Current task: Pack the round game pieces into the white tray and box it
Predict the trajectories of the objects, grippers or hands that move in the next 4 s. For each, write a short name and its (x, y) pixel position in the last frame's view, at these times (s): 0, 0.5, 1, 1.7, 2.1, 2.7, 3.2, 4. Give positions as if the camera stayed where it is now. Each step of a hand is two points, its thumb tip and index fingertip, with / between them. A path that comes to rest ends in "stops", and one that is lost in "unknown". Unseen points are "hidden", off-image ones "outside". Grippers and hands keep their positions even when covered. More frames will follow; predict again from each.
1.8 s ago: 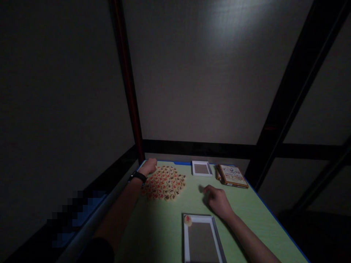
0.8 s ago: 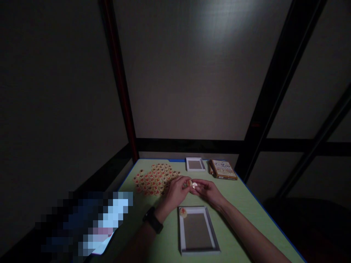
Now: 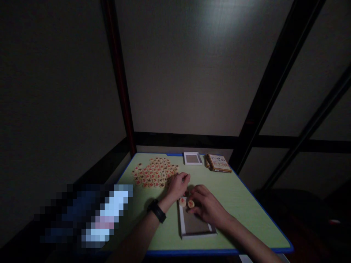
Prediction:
round wooden game piece: hidden hidden hidden hidden (190, 178) (194, 195) (187, 199) (188, 201)
left hand: (188, 176)/(190, 180) (189, 177)/(190, 183) (190, 178)/(191, 184) (190, 179)/(192, 182) (191, 181)/(194, 177) (187, 180)/(191, 184) (187, 190)/(186, 197) (187, 189)/(188, 195)
right hand: (187, 211)/(190, 205) (183, 209)/(188, 200) (187, 207)/(192, 201) (190, 203)/(189, 203) (198, 187)/(193, 185) (195, 194)/(192, 194) (191, 204)/(184, 203) (190, 205)/(185, 200)

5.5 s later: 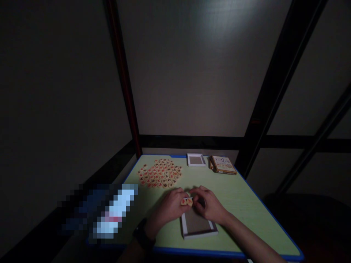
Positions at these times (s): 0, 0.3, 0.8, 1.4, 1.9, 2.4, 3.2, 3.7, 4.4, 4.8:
left hand: (188, 205)/(189, 204) (191, 211)/(189, 198) (149, 178)/(150, 182) (154, 169)/(158, 167) (156, 166)/(157, 165) (172, 167)/(173, 166) (173, 166)/(176, 167) (173, 164)/(177, 161) (198, 202)/(188, 190) (184, 195)/(180, 188)
right hand: (198, 204)/(188, 195) (198, 200)/(190, 194) (197, 193)/(193, 193) (196, 195)/(192, 197) (198, 193)/(193, 195) (198, 194)/(194, 196) (198, 195)/(194, 198) (200, 190)/(194, 186) (195, 199)/(188, 192) (195, 199)/(194, 201)

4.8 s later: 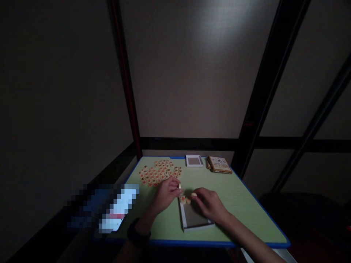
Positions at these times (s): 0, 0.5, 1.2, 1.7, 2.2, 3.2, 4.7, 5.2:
round wooden game piece: (194, 195) (190, 214) (184, 207) (185, 208) hidden hidden hidden hidden
round wooden game piece: (179, 186) (178, 203) (178, 207) (178, 206) (185, 206) stops
left hand: (184, 192)/(180, 185) (179, 205)/(181, 205) (180, 207)/(182, 209) (179, 207)/(181, 207) (183, 209)/(188, 202) (177, 212)/(180, 219) (171, 186)/(171, 182) (172, 186)/(172, 182)
right hand: (193, 196)/(193, 197) (194, 217)/(192, 218) (189, 212)/(188, 209) (184, 211)/(186, 211) (183, 203)/(187, 200) (189, 210)/(184, 208) (178, 182)/(175, 177) (179, 184)/(174, 179)

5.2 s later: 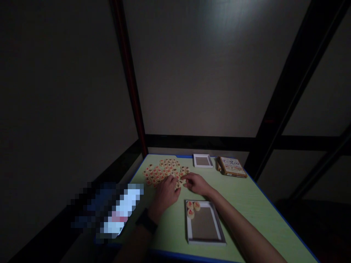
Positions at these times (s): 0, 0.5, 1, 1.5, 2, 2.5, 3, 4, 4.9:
left hand: (178, 188)/(178, 183) (178, 188)/(179, 187) (176, 192)/(178, 185) (175, 191)/(176, 188) (176, 190)/(176, 192) (178, 191)/(176, 188) (180, 191)/(176, 192) (180, 191)/(178, 191) (181, 191)/(179, 192)
right hand: (185, 186)/(180, 180) (184, 188)/(180, 182) (187, 187)/(178, 184) (188, 188)/(179, 182) (188, 188)/(181, 184) (185, 189)/(181, 184) (178, 173)/(175, 174) (178, 168)/(179, 170) (168, 168)/(165, 169)

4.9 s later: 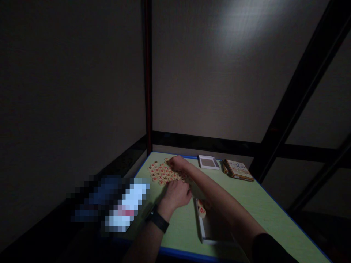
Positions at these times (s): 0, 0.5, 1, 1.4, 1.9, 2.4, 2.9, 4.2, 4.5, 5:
round wooden game piece: (169, 162) (174, 161) (208, 204) (210, 214) stops
round wooden game piece: hidden hidden hidden hidden hidden hidden hidden (180, 167) (186, 166) (204, 219)
left hand: (189, 190)/(186, 192) (188, 190)/(186, 192) (195, 194)/(195, 196) (195, 196)/(193, 202) (196, 197)/(193, 204) (196, 197)/(193, 203) (196, 198)/(192, 205) (173, 178)/(174, 172) (176, 178)/(178, 172) (176, 178)/(177, 173)
right hand: (174, 167)/(170, 167) (178, 165)/(173, 161) (215, 214)/(207, 212) (216, 217)/(212, 213) (211, 216)/(211, 212) (209, 220)/(209, 212) (210, 217)/(208, 213) (182, 173)/(180, 171) (187, 174)/(184, 167) (209, 224)/(203, 222)

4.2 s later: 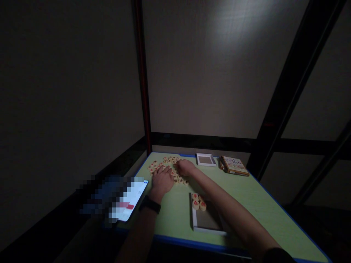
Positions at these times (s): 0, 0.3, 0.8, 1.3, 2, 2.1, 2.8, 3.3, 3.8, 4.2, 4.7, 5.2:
round wooden game piece: (178, 165) (182, 164) (197, 210) (197, 213) (196, 214) (196, 214) (196, 214) (196, 214) (196, 214) hidden hidden hidden
left hand: (171, 175)/(172, 170) (174, 176)/(176, 170) (174, 175)/(175, 171) (174, 175)/(175, 171) (170, 170)/(170, 169) (173, 169)/(172, 170) (170, 169)/(172, 168) (172, 165)/(173, 164) (199, 208)/(199, 207) (201, 211)/(201, 211) (197, 218)/(200, 218) (197, 218)/(197, 221)
right hand: (179, 171)/(178, 169) (184, 171)/(181, 165) (203, 215)/(197, 214) (202, 216)/(198, 221) (207, 181)/(208, 184) (209, 176)/(210, 181) (212, 179)/(211, 181) (212, 179)/(212, 182) (210, 180)/(211, 182) (210, 180)/(211, 182) (207, 179)/(209, 184) (206, 180)/(210, 192)

